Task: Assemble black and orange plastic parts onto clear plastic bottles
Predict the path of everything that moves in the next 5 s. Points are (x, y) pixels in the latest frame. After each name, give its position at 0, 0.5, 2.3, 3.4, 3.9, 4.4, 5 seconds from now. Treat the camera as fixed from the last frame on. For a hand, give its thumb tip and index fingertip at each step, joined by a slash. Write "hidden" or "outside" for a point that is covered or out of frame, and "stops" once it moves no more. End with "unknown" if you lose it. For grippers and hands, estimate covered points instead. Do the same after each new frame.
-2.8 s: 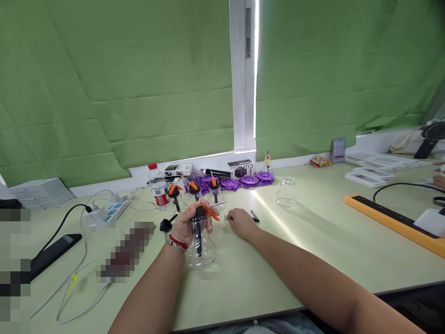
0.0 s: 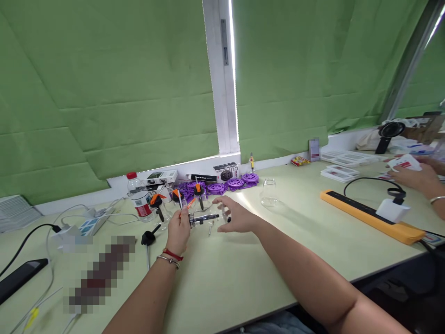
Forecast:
clear plastic bottle: (216, 216) (208, 211) (260, 186) stops
black sprayer cap with metal nozzle: (191, 221) (187, 220) hidden (195, 216) (200, 215) stops
orange trigger handle: (189, 205) (187, 202) hidden (194, 213) (179, 230) stops
black plastic pump tube: (209, 218) (201, 213) hidden (214, 225) (212, 227) (211, 227) (212, 230)
right hand: (219, 229)/(213, 206) (225, 209)/(208, 208) (253, 207)/(266, 191) (219, 229)/(217, 238) (215, 230)/(219, 244) (214, 232)/(215, 244) (214, 234)/(214, 245)

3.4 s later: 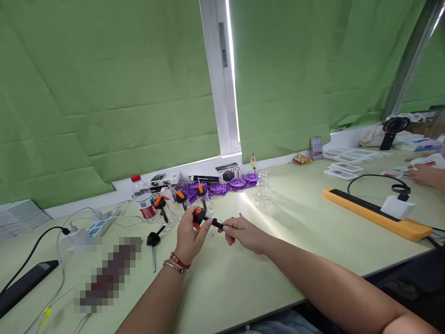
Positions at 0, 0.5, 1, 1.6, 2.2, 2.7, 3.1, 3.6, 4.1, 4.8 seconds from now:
orange trigger handle: (197, 213) (183, 230) stops
black plastic pump tube: (218, 225) (215, 227) (214, 226) (215, 230) (217, 234) stops
left hand: (208, 221)/(200, 207) (219, 235)/(207, 210) (220, 239)/(204, 208) (221, 240)/(207, 209) (225, 240)/(208, 213) (224, 239)/(211, 217) (223, 237)/(211, 219) (223, 237)/(211, 223) (224, 239)/(210, 221) (222, 240)/(211, 228)
right hand: (222, 228)/(221, 237) (218, 230)/(223, 243) (217, 231)/(219, 243) (217, 233)/(217, 244) (224, 232)/(216, 230) (225, 232)/(215, 229) (224, 234)/(214, 230) (225, 233)/(214, 230) (228, 229)/(219, 225) (222, 232)/(218, 229)

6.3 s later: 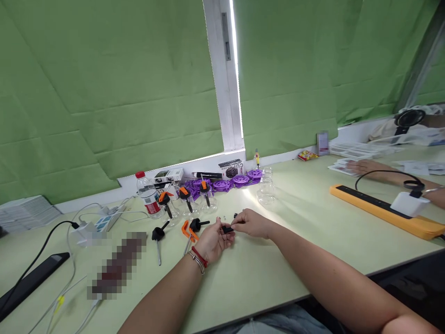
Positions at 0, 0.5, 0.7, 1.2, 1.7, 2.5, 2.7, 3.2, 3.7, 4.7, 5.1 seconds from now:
black plastic pump tube: (228, 228) (231, 224) (235, 219) (236, 223) (242, 225) stops
left hand: (220, 217)/(229, 226) (224, 221)/(229, 227) (227, 227)/(229, 226) (223, 225)/(224, 225) (224, 226)/(225, 226) (228, 226)/(229, 226) stops
right hand: (234, 227)/(234, 233) (233, 216)/(239, 225) (237, 211)/(243, 220) (240, 223)/(246, 223) (247, 229)/(253, 224) (234, 228)/(228, 232) (238, 230)/(229, 234) (237, 217)/(230, 213) (237, 210)/(237, 205) (240, 203)/(240, 199) (244, 208)/(241, 206)

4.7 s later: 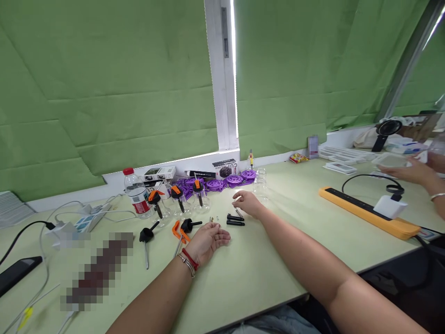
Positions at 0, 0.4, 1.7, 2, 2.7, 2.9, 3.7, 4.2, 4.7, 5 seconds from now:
black sprayer cap with metal nozzle: (187, 225) (187, 225) (188, 225) (188, 223) (188, 220) (198, 216) (210, 231) (193, 214) (184, 210) (204, 218)
orange trigger handle: (179, 231) (179, 231) (188, 239) (189, 240) (186, 241) (192, 224) (178, 227) (182, 237) (180, 228) (197, 232)
left hand: (221, 225)/(220, 227) (222, 225)/(221, 227) (191, 219)/(184, 223) (193, 221)/(184, 225) (189, 224)/(186, 222) (199, 221)/(197, 214) (205, 236)/(215, 230) (194, 222)/(196, 212) (190, 216)/(189, 211) (208, 228)/(209, 214)
right hand: (233, 204)/(233, 200) (237, 209)/(234, 207) (237, 209)/(240, 209) (242, 222)/(244, 214) (234, 215)/(239, 212) (223, 216)/(223, 218) (215, 221)/(217, 226) (222, 206)/(222, 209) (206, 233)/(205, 236) (210, 213)/(208, 213)

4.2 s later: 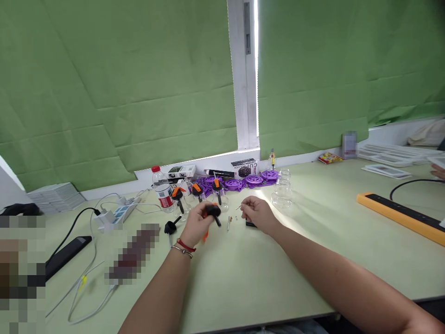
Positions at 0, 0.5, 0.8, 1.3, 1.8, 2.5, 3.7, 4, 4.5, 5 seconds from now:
black sprayer cap with metal nozzle: (213, 212) (205, 207) (224, 216) (243, 202) (238, 209) (195, 212) (163, 243) stops
orange trigger handle: (205, 233) (203, 224) (220, 229) (205, 221) (197, 230) (203, 240) (203, 240) hidden hidden hidden
clear plastic bottle: (220, 199) (220, 199) (220, 199) (220, 199) (220, 199) (220, 199) (220, 199) (224, 197) (235, 260) (212, 253)
black and orange sprayer head: (217, 185) (217, 185) (217, 185) (217, 185) (217, 185) (217, 185) (222, 186) (221, 183) (222, 220) (208, 218)
left hand: (214, 219)/(217, 210) (210, 213)/(210, 208) (229, 227)/(229, 213) (213, 216)/(211, 213) (191, 224)/(191, 225) (203, 216)/(202, 214) (226, 191)/(219, 178) (226, 186)/(221, 176) (222, 226)/(226, 211) (207, 218)/(211, 210)
right hand: (242, 206)/(242, 209) (225, 231)/(225, 234) (230, 212)/(227, 212) (243, 197)/(244, 200) (238, 204)/(239, 206) (227, 230)/(221, 216) (241, 209)/(240, 208) (245, 203)/(243, 201) (245, 195)/(246, 208) (236, 204)/(238, 213)

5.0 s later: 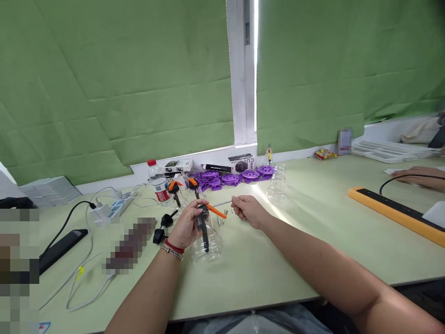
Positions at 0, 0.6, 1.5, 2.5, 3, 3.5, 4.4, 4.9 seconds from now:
clear plastic bottle: (207, 244) (204, 245) (201, 244) (218, 216) (225, 212) (242, 221) (291, 200) (289, 198)
black and orange sprayer head: (203, 211) (201, 213) (201, 213) (190, 201) (198, 212) (209, 217) (205, 217) (208, 215)
left hand: (202, 210)/(205, 202) (201, 211)/(204, 204) (200, 213)/(204, 204) (193, 206)/(193, 198) (200, 199)/(200, 211) (213, 208)/(211, 215) (208, 202)/(205, 214) (208, 202)/(208, 208)
right hand: (231, 197)/(233, 206) (228, 199)/(233, 208) (227, 204)/(227, 206) (227, 200)/(219, 210) (228, 227)/(219, 200) (238, 214)/(230, 202) (285, 205)/(295, 195) (242, 229)/(235, 211)

